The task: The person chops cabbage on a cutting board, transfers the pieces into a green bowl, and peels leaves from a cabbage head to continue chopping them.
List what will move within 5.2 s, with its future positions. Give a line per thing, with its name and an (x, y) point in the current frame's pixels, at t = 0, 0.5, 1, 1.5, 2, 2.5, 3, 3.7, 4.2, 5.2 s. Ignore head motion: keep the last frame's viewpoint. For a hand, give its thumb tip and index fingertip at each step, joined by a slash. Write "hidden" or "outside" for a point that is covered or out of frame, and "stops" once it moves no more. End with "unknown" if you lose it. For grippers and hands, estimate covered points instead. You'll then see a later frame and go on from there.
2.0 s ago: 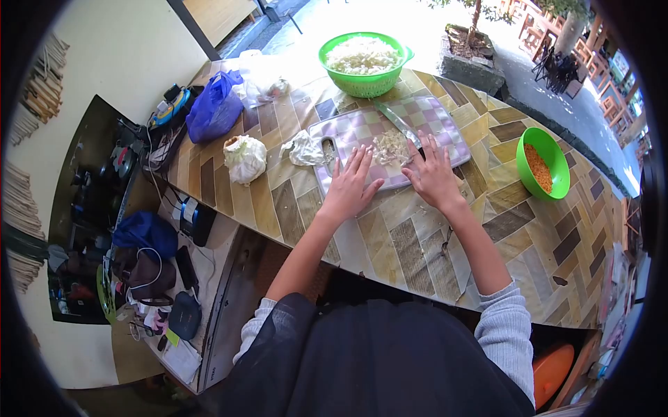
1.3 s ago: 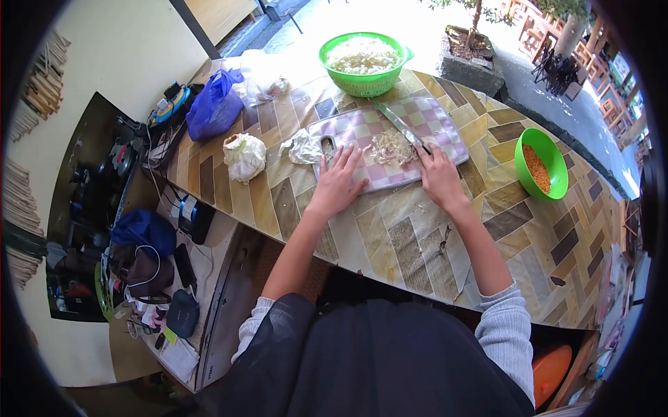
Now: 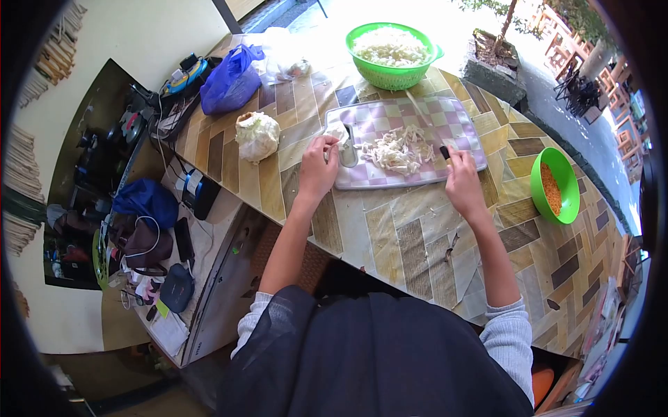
kitchen knife with wooden handle: (437, 139) (436, 144) (436, 144) (433, 138) (445, 143) (433, 153) (442, 150) (437, 158) (433, 164) (430, 162)
white cabbage leaf: (335, 136) (335, 138) (336, 138) (353, 142) stops
bunch of shredded cabbage: (399, 150) (405, 148) (408, 139) (425, 142) (433, 141) (433, 142) (433, 145) (426, 146) (429, 140) (428, 133)
left hand: (336, 146)/(335, 142) (340, 151)/(339, 146) (371, 157)/(365, 143) (407, 164)/(401, 148) (411, 153)/(406, 134) (419, 156)/(415, 132) (414, 154)/(412, 139) (405, 158)/(403, 138) (408, 149)/(405, 133) (405, 139)/(402, 122)
right hand: (450, 168)/(450, 146) (362, 163)/(357, 140) (404, 147)/(401, 137) (443, 171)/(441, 150) (455, 164)/(457, 148) (443, 176)/(443, 154) (450, 172)/(452, 149) (445, 182)/(448, 166) (442, 180)/(440, 168) (439, 178)/(435, 165)

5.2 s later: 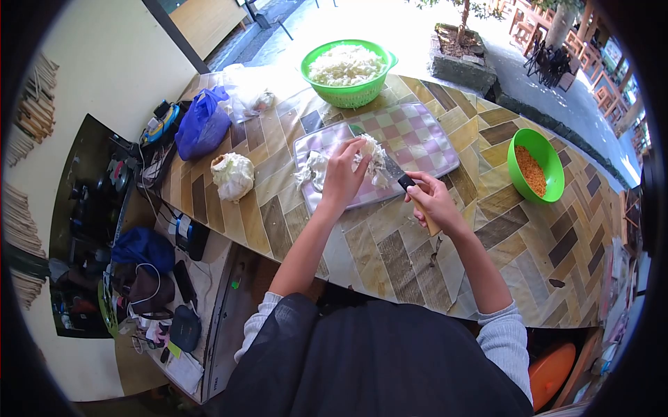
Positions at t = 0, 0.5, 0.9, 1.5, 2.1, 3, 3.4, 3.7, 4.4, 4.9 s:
kitchen knife with wooden handle: (397, 173) (385, 142) (374, 84) (366, 62) (372, 62) (386, 80) (379, 85) (379, 86) (394, 96) (404, 104)
bunch of shredded cabbage: (372, 154) (356, 120) (346, 66) (349, 64) hidden hidden hidden hidden hidden hidden
left hand: (369, 155)/(363, 140) (352, 125)/(346, 110) (346, 67)/(340, 57) (350, 65)/(344, 49) (355, 67)/(350, 53) (339, 116)/(341, 113) (341, 115)/(343, 111) (339, 116)/(340, 113) (345, 129)/(346, 120) (343, 133)/(338, 124)
right hand: (408, 188)/(403, 175) (399, 155)/(392, 143) (386, 90)/(381, 86) (382, 78)/(374, 61) (385, 76)/(381, 61) (401, 101)/(397, 86) (394, 105)/(391, 89) (395, 107)/(391, 90) (409, 118)/(406, 100) (419, 128)/(414, 108)

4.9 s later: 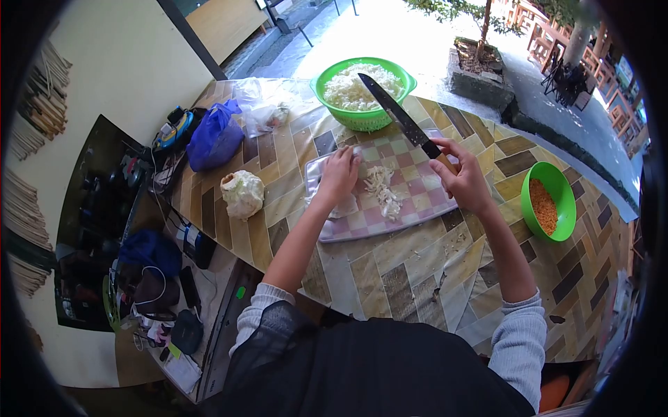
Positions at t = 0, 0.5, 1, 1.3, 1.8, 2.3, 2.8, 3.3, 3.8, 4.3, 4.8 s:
kitchen knife with wooden handle: (420, 138) (413, 196) (404, 206) (403, 207) (419, 190) (408, 210) (406, 214) (397, 213) (393, 191) (388, 164) (373, 61)
bunch of shredded cabbage: (382, 191) (382, 191) (386, 177) (385, 176) (391, 178) (386, 183) (383, 179) (378, 182) (371, 162) (363, 137) (363, 86)
left hand: (356, 159)/(352, 148) (344, 166)/(345, 149) (348, 176)/(347, 158) (358, 184)/(355, 163) (400, 193)/(371, 166) unknown
right hand: (433, 165)/(430, 142) (433, 213)/(427, 187) (426, 221)/(417, 199) (424, 220)/(415, 198) (431, 210)/(430, 191) (416, 225)/(414, 206) (414, 226)/(411, 208) (409, 226)/(405, 207) unknown

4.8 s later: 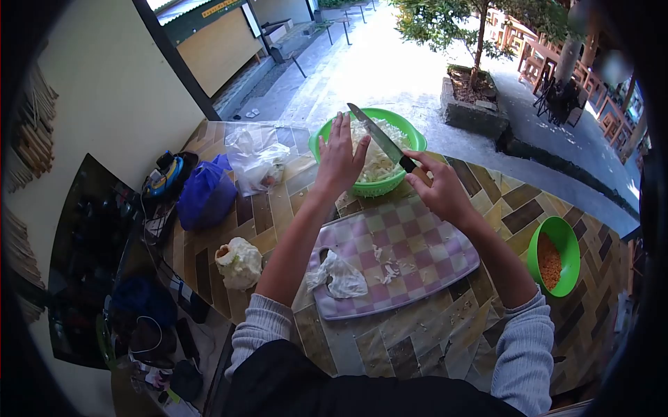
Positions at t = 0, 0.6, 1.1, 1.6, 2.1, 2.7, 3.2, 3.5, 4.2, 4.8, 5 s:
kitchen knife with wooden handle: (397, 155) (411, 155) (416, 155) (450, 254) (435, 259) (425, 248) stops
pinch of cabbage scraps: (390, 269) (390, 269) (390, 269) (390, 269) (390, 269) (367, 258) (385, 264) (402, 266) (404, 278) (408, 249) (396, 187)
left hand: (370, 138)/(344, 115) (377, 142)/(365, 122) (384, 151)/(378, 130) (388, 272)/(380, 234) (368, 260)/(362, 241) (354, 256)/(355, 238) (359, 258)/(361, 240) (361, 258)/(362, 241) (372, 263)/(373, 245) (385, 269)/(385, 249) (382, 243)/(380, 218)
right hand: (410, 176)/(407, 152) (423, 175)/(420, 151) (427, 175)/(424, 153) (458, 264)/(457, 239) (450, 265)/(444, 251) (370, 261)/(366, 253) (385, 257)/(378, 254) (399, 274)/(390, 263) (408, 282)/(399, 278) (408, 251)/(403, 247) (396, 191)/(390, 187)

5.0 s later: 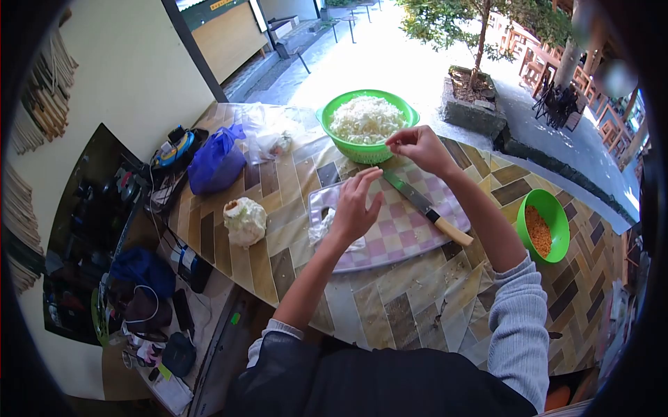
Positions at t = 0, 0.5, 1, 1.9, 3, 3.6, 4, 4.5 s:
pinch of cabbage scraps: (391, 145) (366, 116) (374, 108) (367, 117) stops
left hand: (379, 193)/(378, 171) (354, 139)/(347, 122) (353, 141)/(348, 124) (363, 113)/(363, 113) stops
right hand: (392, 149)/(386, 146) (369, 115)/(363, 113) (374, 108)/(372, 105) (369, 118)/(365, 115) (374, 114)/(372, 111) (370, 118)/(370, 113) (371, 118)/(369, 115) (371, 119)/(368, 119)

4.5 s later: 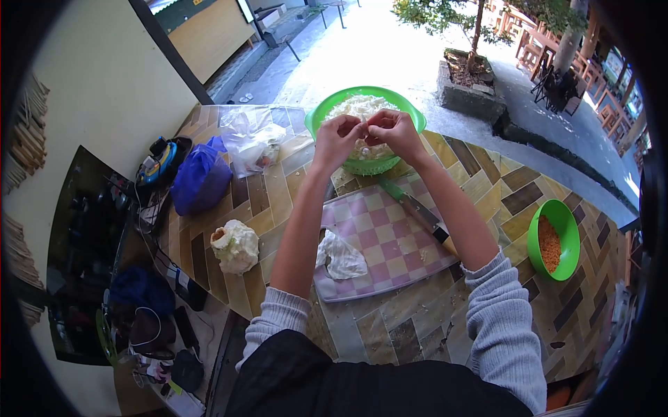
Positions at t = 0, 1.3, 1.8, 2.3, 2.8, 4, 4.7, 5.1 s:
kitchen knife with wooden handle: (430, 223) (430, 223) (432, 223) (424, 237) (410, 273) (402, 254) (442, 240) (444, 246)
white cabbage leaf: (341, 255) (340, 263) (390, 271) (399, 271) (399, 271) (395, 259) (410, 254) (406, 227)
small cabbage leaf piece: hidden hidden hidden hidden hidden (382, 242) (335, 232) (335, 232)
left hand: (363, 125)/(361, 124) (336, 253)/(322, 239) (378, 257)/(365, 236) (386, 256)/(385, 248) (386, 252)/(384, 245) (385, 252)/(380, 238) (406, 241)/(391, 232) (400, 227)/(399, 221)
right hand: (369, 128)/(366, 127) (351, 257)/(352, 247) (442, 242)/(449, 227) (437, 262)/(439, 255) (421, 301)/(425, 278) (411, 285)/(414, 260) (443, 269)/(445, 260) (445, 277)/(451, 260)

